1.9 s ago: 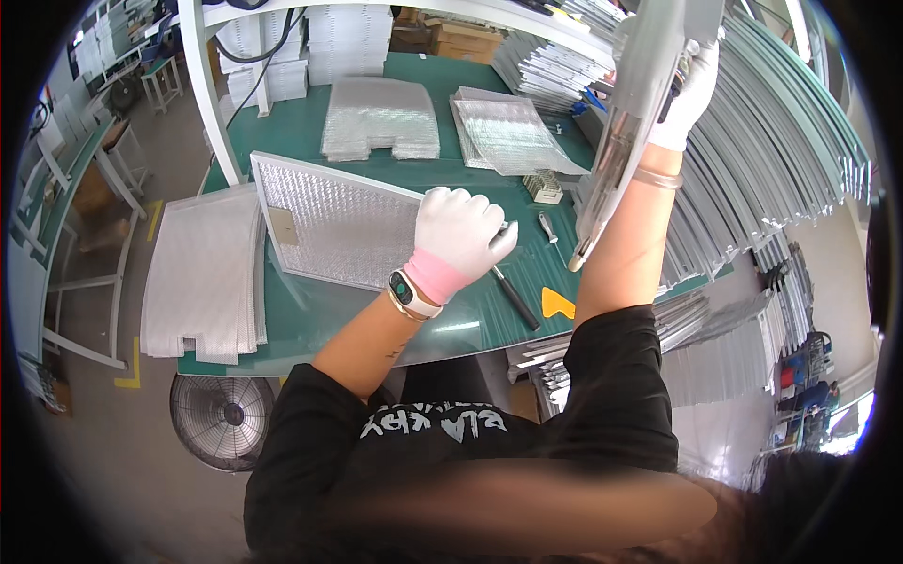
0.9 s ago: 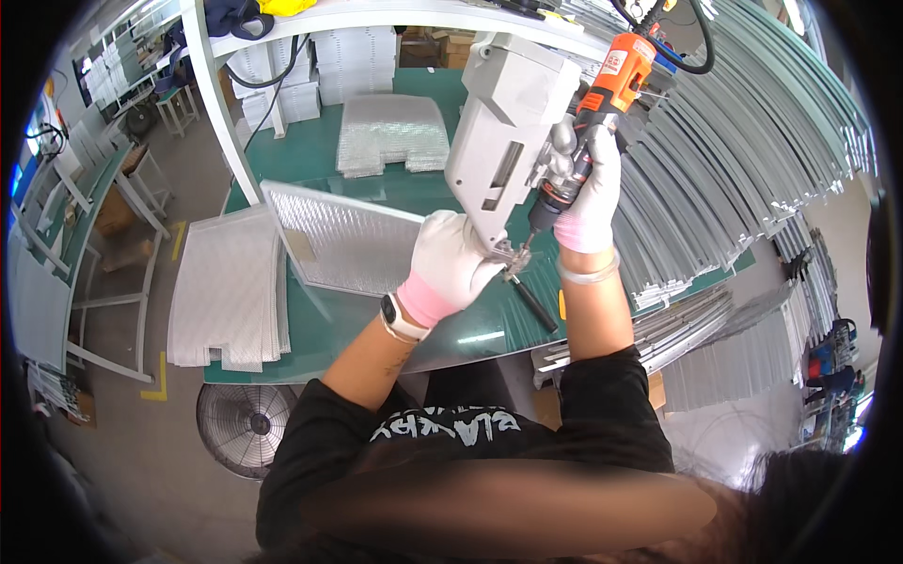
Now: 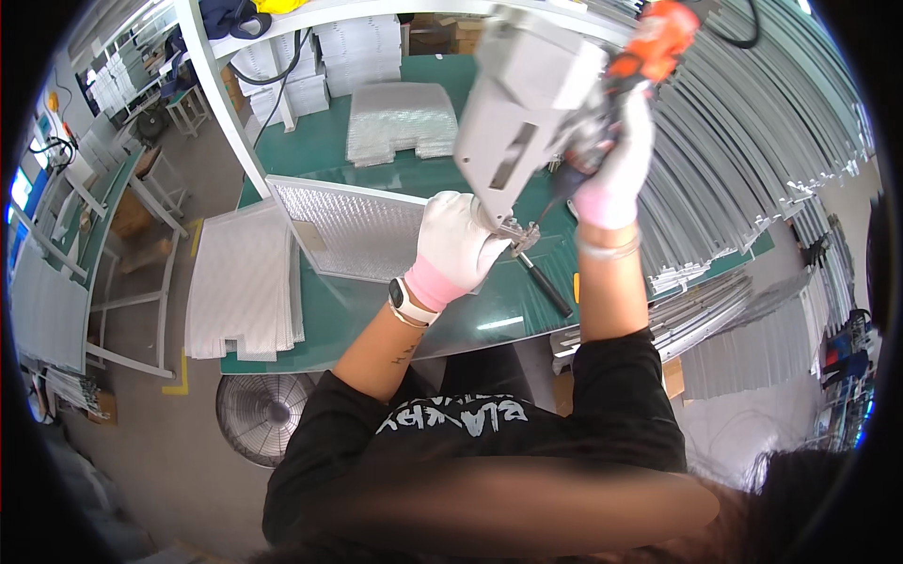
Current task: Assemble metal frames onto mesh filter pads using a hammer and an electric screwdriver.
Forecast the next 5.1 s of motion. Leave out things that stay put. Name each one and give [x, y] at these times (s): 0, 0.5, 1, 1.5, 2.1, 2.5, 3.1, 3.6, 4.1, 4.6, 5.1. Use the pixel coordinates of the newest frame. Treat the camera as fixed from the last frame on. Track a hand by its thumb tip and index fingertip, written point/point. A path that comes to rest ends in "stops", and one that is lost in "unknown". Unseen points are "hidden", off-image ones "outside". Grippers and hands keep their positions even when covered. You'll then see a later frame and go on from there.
orange electric screwdriver with grey screw feeder: [571, 110] [575, 107] [601, 85] [536, 68] [506, 112] [484, 126] [521, 91] [500, 98] [493, 146] [481, 193] [473, 225]
framed mesh filter: [356, 233] [359, 233] [357, 233] [356, 236] [361, 225] [360, 221] [361, 230] [404, 325] [446, 352] [461, 361] [464, 362]
left hand: [514, 237]/[501, 222] [511, 235]/[505, 216] [529, 251]/[513, 221] [511, 227]/[503, 224] [519, 221]/[517, 203] [518, 219]/[506, 212] [509, 235]/[500, 226] [389, 428]/[393, 421] [426, 330]/[416, 314] [442, 353]/[430, 341] [451, 356]/[447, 337]
right hand: [643, 86]/[613, 58] [650, 76]/[619, 44] [687, 49]/[656, 24] outside [571, 42]/[504, 13] [576, 50]/[479, 12] [582, 40]/[541, 16] [603, 29]/[554, 15] [570, 101]/[523, 55] [515, 176]/[480, 108] [468, 246]/[429, 181]

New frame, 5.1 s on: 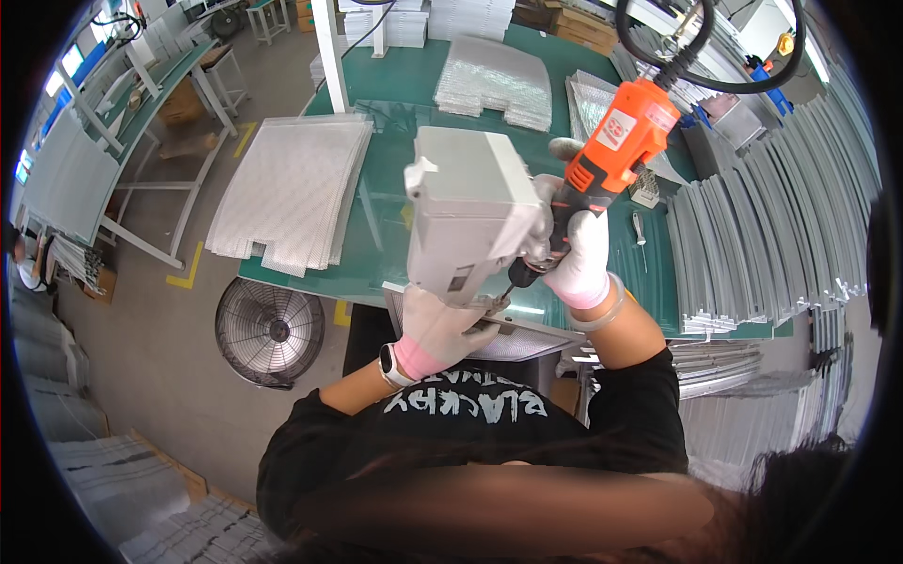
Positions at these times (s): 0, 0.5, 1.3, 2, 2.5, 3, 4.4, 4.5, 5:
orange electric screwdriver with grey screw feeder: [536, 204] [542, 218] [731, 88] [703, 47] stops
framed mesh filter: [501, 334] [507, 339] [505, 327] [661, 444] [626, 460] [639, 423] stops
notched metal mesh sheet: hidden hidden hidden [305, 186] [299, 180] [292, 184] [449, 231] [460, 228] [464, 218]
left hand: [494, 324]/[498, 303] [495, 329]/[503, 303] [502, 297]/[498, 278] [311, 240]/[280, 214] [307, 243]/[277, 222] [317, 246]/[287, 226] [483, 313]/[464, 285] [456, 279]/[442, 245] [438, 265]/[420, 226]
right hand: [589, 216]/[552, 141] [589, 241]/[539, 176] [743, 96]/[774, 66] [659, 496]/[654, 493] [613, 505]/[605, 504] [626, 451]/[639, 453] [486, 260]/[490, 228] [489, 241]/[491, 214] [522, 107]/[542, 97]

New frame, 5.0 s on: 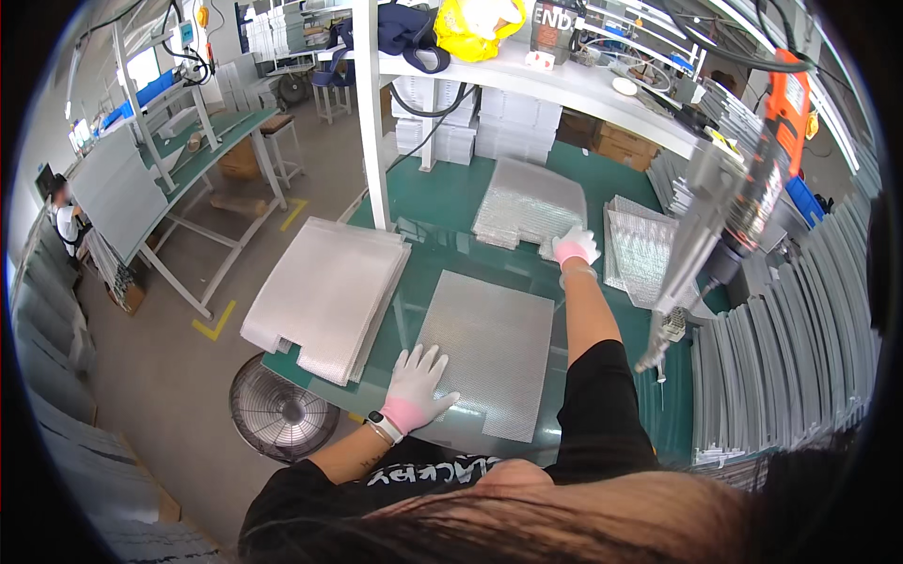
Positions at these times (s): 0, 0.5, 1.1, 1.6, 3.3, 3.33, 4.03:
notched metal mesh sheet: [533, 204] [552, 170] [488, 346] [486, 350] [485, 358] [485, 358] hidden
notched metal mesh sheet: hidden hidden [537, 212] [537, 212] [498, 326] [497, 330] [485, 349]
left hand: [454, 395]/[443, 355] [450, 388]/[442, 352] [433, 383]/[412, 348] [433, 384]/[413, 350] [433, 373]/[427, 347] [434, 371]/[421, 342] [445, 381]/[426, 340]
right hand: [559, 239]/[580, 228] [615, 208]/[624, 187] [534, 405]/[551, 379] [526, 408]/[545, 382] [550, 400]/[585, 360] [545, 401]/[580, 360] [525, 394]/[551, 365]

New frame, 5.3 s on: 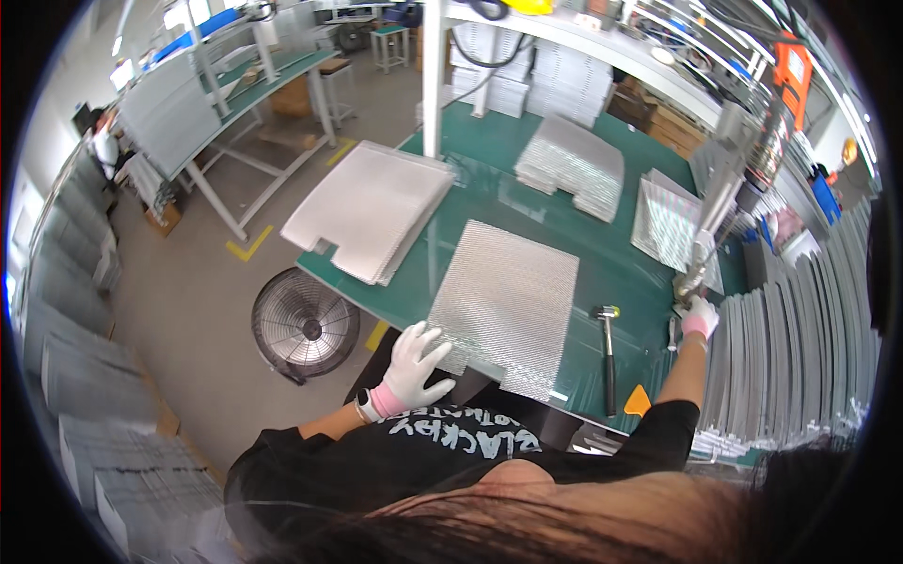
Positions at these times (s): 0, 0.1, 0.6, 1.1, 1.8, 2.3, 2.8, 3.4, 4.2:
notched metal mesh sheet: [505, 306] [499, 309] [499, 309] [499, 309] [499, 309] [499, 309] [499, 309] [499, 309] [499, 339]
grey plastic latch: [689, 293] [690, 292] [475, 395] [485, 406] [473, 389] [471, 387] [469, 390] [471, 383] [502, 415]
left hand: [451, 382]/[450, 344] [453, 382]/[454, 347] [470, 382]/[494, 377] [459, 363]/[463, 370] [449, 365]/[454, 373] [465, 384]/[469, 393] [461, 382]/[467, 390] [483, 371]/[505, 353] [506, 399]/[527, 374]
right hand: [685, 310]/[692, 305] [688, 307]/[693, 303] [466, 421]/[477, 405] [494, 405]/[491, 403] [486, 388]/[484, 389] [492, 387]/[485, 389] [501, 391]/[497, 397] [475, 390]/[460, 394] [509, 403]/[507, 400]

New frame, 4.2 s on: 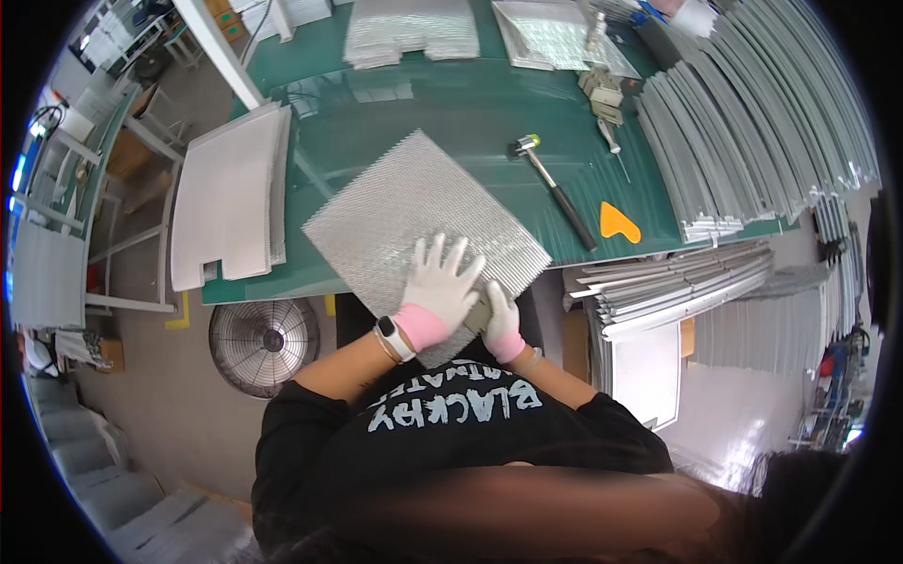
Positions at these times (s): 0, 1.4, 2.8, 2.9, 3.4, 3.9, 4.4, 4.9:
notched metal mesh sheet: [423, 240] [387, 154] [387, 154] [387, 154] [387, 154] [387, 154] [379, 173] [372, 127]
grey plastic latch: [480, 312] [387, 218] [387, 218] [387, 218] [387, 218] [387, 218] [400, 237] [412, 277]
bendable metal frame strip: hidden [426, 304] [490, 273] [490, 272] [487, 270] [508, 282] [512, 296] [521, 323]
left hand: [473, 292]/[478, 255] [270, 308]/[306, 292] [458, 192]/[471, 190] [457, 189]/[471, 188] [472, 188]/[474, 188] [466, 201]/[483, 194] [320, 235]/[314, 209] [311, 277]/[262, 233]
right hand: [479, 292]/[476, 290] [593, 292]/[571, 277] [490, 243]/[488, 210] [489, 242]/[486, 209] [483, 254]/[486, 218] [473, 183]/[474, 180] [479, 195]/[481, 199] [517, 218]/[509, 210]

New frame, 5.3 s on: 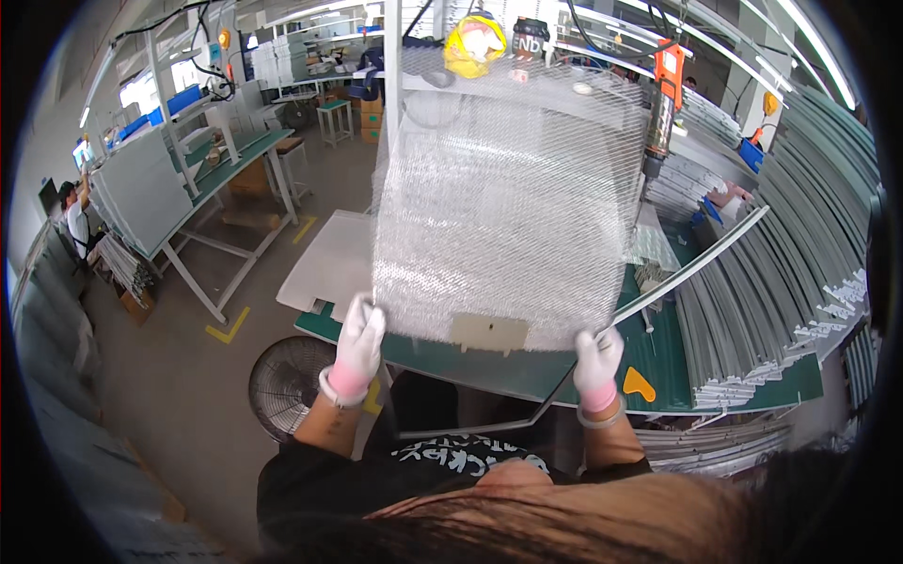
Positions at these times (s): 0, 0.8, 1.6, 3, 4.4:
notched metal mesh sheet: [501, 211] [556, 133] [528, 176] [501, 285] [503, 320]
grey plastic latch: [488, 333] [519, 262] [503, 289] [493, 324] [491, 302]
bendable metal frame strip: [473, 430] [510, 367] [493, 355] [487, 348] [489, 323]
left hand: [380, 306]/[384, 299] [433, 245]/[431, 231] [440, 283]/[437, 272] [429, 297]/[427, 270] [393, 380]/[454, 387]
right hand: [582, 330]/[578, 327] [609, 275]/[607, 273] [583, 298]/[582, 280] [572, 311]/[572, 294] [603, 408]/[598, 399]

